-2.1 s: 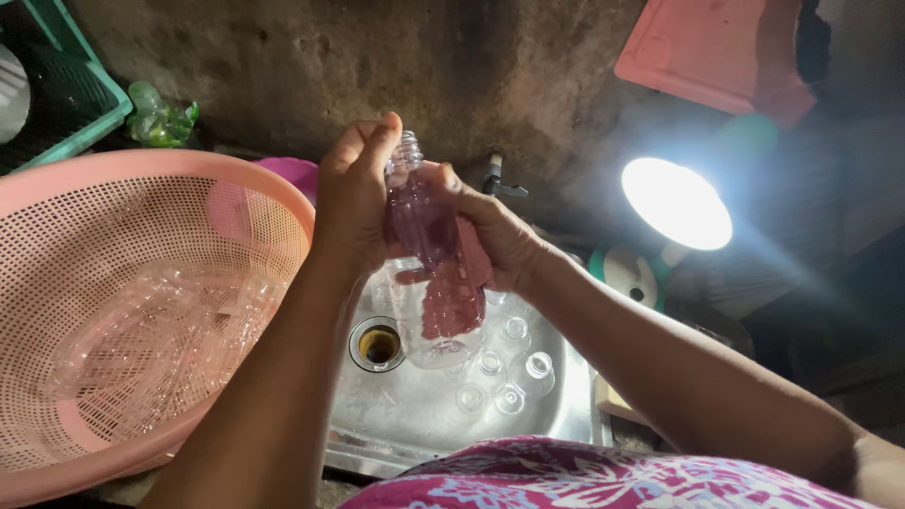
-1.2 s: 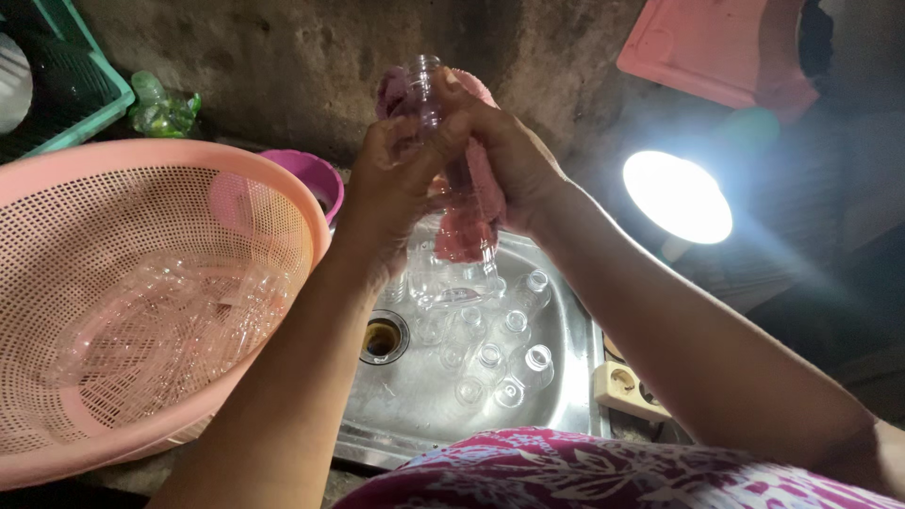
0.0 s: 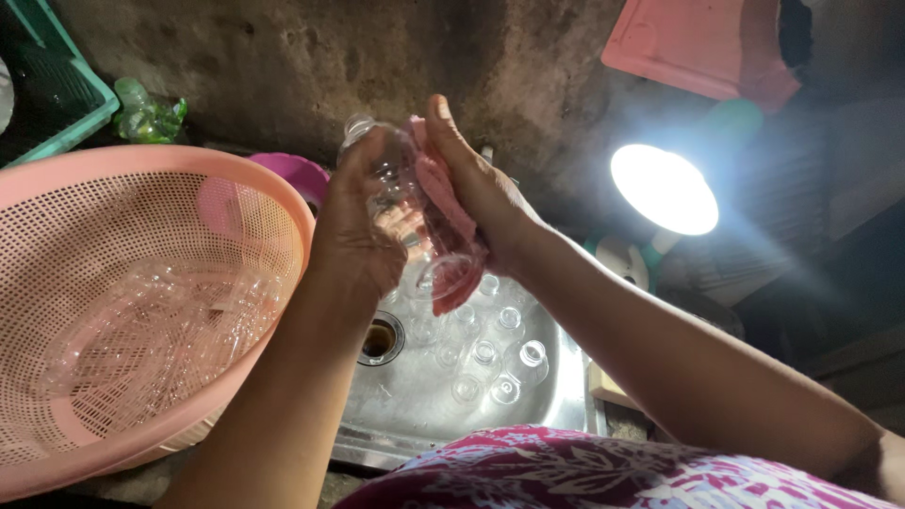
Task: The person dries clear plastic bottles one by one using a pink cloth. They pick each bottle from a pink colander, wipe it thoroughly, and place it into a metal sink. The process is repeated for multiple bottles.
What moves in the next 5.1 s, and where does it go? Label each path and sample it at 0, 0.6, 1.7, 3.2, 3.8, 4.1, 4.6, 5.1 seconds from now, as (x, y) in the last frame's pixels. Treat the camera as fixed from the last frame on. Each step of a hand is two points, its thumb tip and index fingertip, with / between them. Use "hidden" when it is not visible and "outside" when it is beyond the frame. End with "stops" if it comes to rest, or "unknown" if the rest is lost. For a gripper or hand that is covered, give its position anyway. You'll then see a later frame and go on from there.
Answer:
pink and purple cloth: (445, 212) (357, 119) (441, 201) (469, 178) (462, 161) (461, 181) (465, 153) (469, 187)
clear plastic bottle: (403, 205) (364, 188) (388, 200) (432, 196) (447, 255) (420, 246) (438, 251) (430, 240)
left hand: (375, 136)/(389, 151) (328, 133)/(393, 124) (386, 133)/(381, 146) (456, 178)/(459, 185) (433, 217)/(483, 236) (482, 250)/(400, 197) (427, 205)/(479, 225) (477, 205)/(426, 173)
right hand: (441, 103)/(386, 151) (375, 229)/(354, 163) (420, 149)/(410, 126) (440, 105)/(425, 92) (444, 117)/(420, 122) (427, 136)/(414, 129) (458, 112)/(422, 123) (464, 99)/(425, 131)

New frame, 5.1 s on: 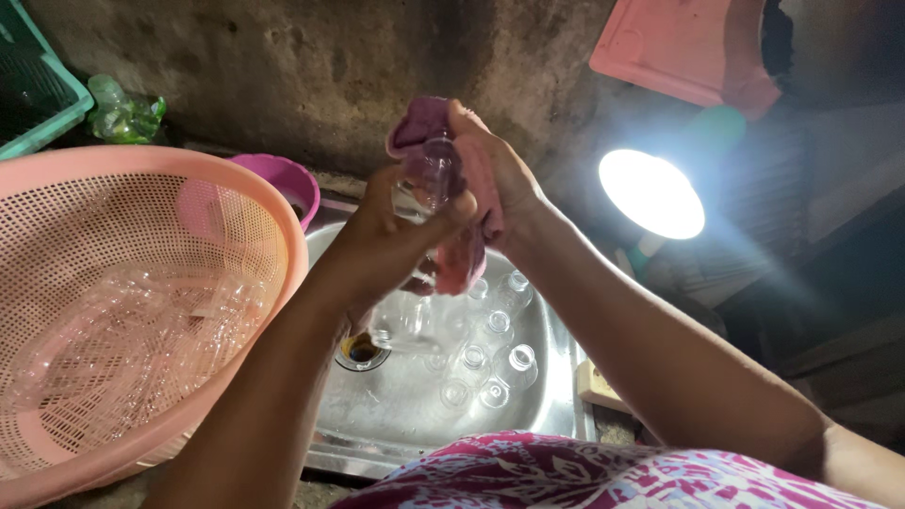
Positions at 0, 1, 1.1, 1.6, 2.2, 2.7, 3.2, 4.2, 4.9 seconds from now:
pink and purple cloth: (460, 187) (369, 143) (369, 153) (377, 205) (414, 188) (372, 204) (336, 259) (481, 202) (500, 230)
clear plastic bottle: (420, 240) hidden hidden (375, 188) (288, 188) (203, 281) (201, 302) (211, 281) (211, 281)
clear plastic bottle: (435, 352) (435, 352) (435, 352) (435, 352) (435, 352) (435, 352) (435, 352) (435, 352) (460, 332)
left hand: (467, 205)/(415, 172) (370, 116)/(406, 117) (370, 117)/(401, 114) (369, 176)/(378, 177) (236, 137)/(264, 169) (197, 239)/(177, 251) (199, 262)/(142, 277) (441, 289)/(447, 284) (448, 333)/(453, 338)
right hand: (455, 98)/(415, 129) (347, 264)/(354, 164) (356, 274)/(356, 177) (409, 257)/(392, 230) (404, 187)/(434, 162) (351, 167)/(369, 143) (329, 187)/(292, 195) (509, 134)/(469, 143) (520, 166)/(487, 175)

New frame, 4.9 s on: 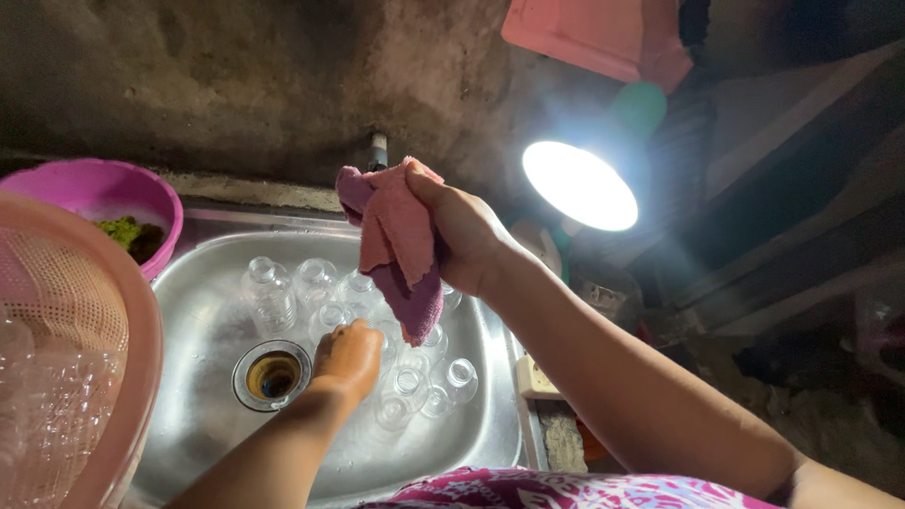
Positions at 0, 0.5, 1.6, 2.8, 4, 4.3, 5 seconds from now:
pink and purple cloth: (399, 243) (381, 239) (320, 276) (333, 275) (270, 226) (273, 237) (309, 232)
clear plastic bottle: (371, 362) (357, 364) (314, 416) (205, 353) outside outside (174, 480)
left hand: (362, 347)/(369, 350) (355, 321)/(361, 317) (208, 193)/(233, 202) (265, 201)/(249, 193) (299, 302)/(177, 259) (270, 339)/(249, 281) (318, 294)/(227, 244)
right hand: (411, 164)/(373, 178) (392, 160)/(349, 173) (285, 186)/(261, 226) (310, 202)/(296, 199) (203, 157)/(210, 163) (194, 168)/(185, 171) (271, 137)/(265, 162)

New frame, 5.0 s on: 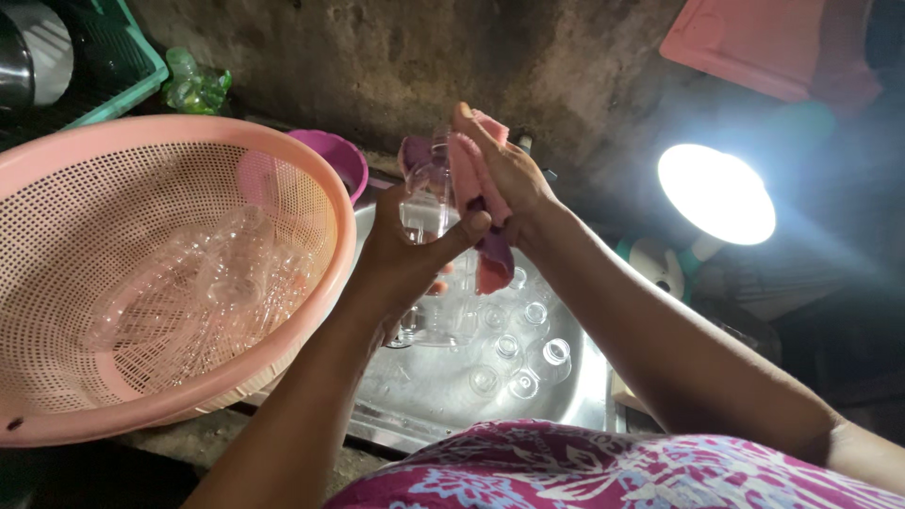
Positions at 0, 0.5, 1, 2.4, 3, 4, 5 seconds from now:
pink and purple cloth: (474, 195) (465, 216) (432, 213) (489, 215) (424, 211) (496, 206) (531, 243)
clear plastic bottle: (428, 243) (436, 229) hidden (439, 236) (411, 183) (457, 188) (493, 214)
left hand: (485, 221)/(420, 186) (413, 166)/(449, 200) (415, 157)/(461, 183) (405, 178)/(448, 209) (420, 158)/(450, 147) (443, 151)/(430, 160) (517, 181)/(476, 183)
right hand: (469, 114)/(455, 136) (478, 147)/(454, 167) (421, 208)/(431, 166) (491, 182)/(493, 161) (410, 213)/(432, 153) (491, 145)/(481, 141) (533, 194)/(489, 213)

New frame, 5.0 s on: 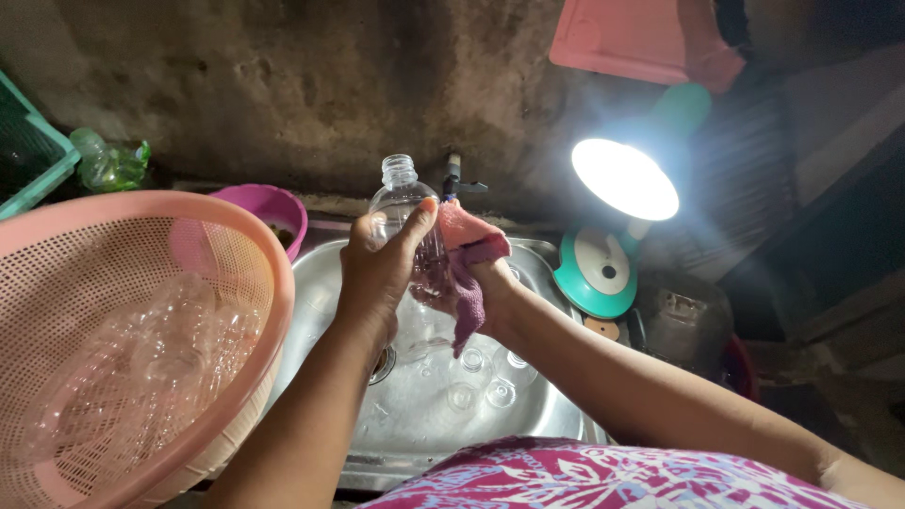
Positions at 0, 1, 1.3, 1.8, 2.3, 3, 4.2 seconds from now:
pink and purple cloth: (464, 257) (482, 278) (462, 277) (427, 297) (436, 280) (430, 300) (499, 243)
clear plastic bottle: (417, 240) (425, 264) (404, 267) (379, 274) (386, 283) (393, 260) (475, 311)
left hand: (429, 205)/(397, 213) (383, 204)/(402, 236) (356, 216)/(398, 252) (335, 241)/(380, 281) (350, 253)/(389, 299) (379, 230)/(417, 243) (446, 234)/(470, 265)
right hand: (455, 211)/(418, 237) (465, 247)/(428, 257) (456, 238)/(431, 245) (402, 308)/(418, 224) (428, 271)/(434, 245) (392, 280)/(409, 227) (483, 189)/(442, 212)

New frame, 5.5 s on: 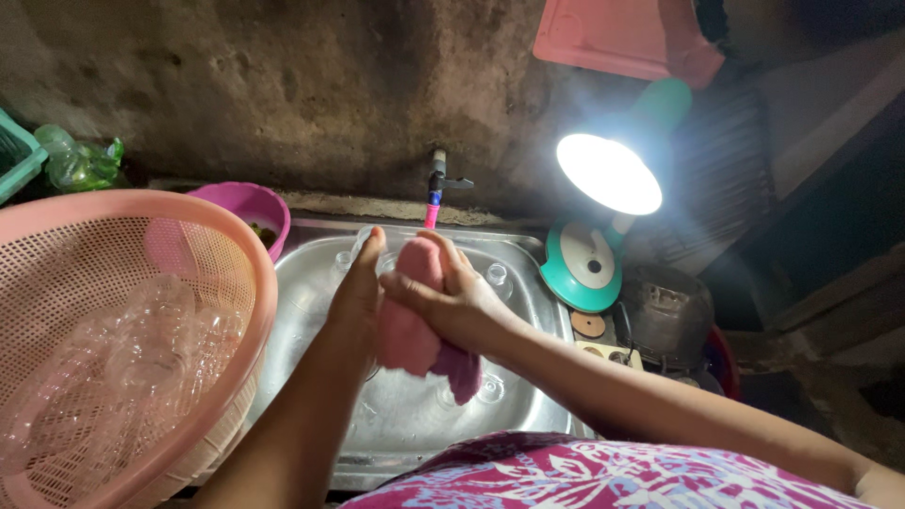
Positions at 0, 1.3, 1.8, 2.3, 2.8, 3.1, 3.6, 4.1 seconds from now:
pink and purple cloth: (417, 318) (467, 302) (469, 271) (489, 268) (463, 252) (441, 252) (425, 256) (447, 238)
clear plastic bottle: (387, 276) (410, 288) (431, 295) (445, 288) (323, 217) (74, 298) (87, 398) (74, 396)
left hand: (373, 229)/(421, 257) (381, 219)/(415, 256) (424, 220)/(429, 259) (438, 218)/(438, 255) (343, 180)/(296, 190) (136, 275)/(90, 264) (113, 351)/(63, 348) (263, 200)/(207, 176)
right hand: (393, 288)/(421, 235) (435, 237)/(426, 241) (434, 200)/(420, 221) (480, 200)/(455, 203) (452, 188)/(437, 203) (438, 181)/(418, 196) (434, 192)/(404, 213) (478, 183)/(437, 196)

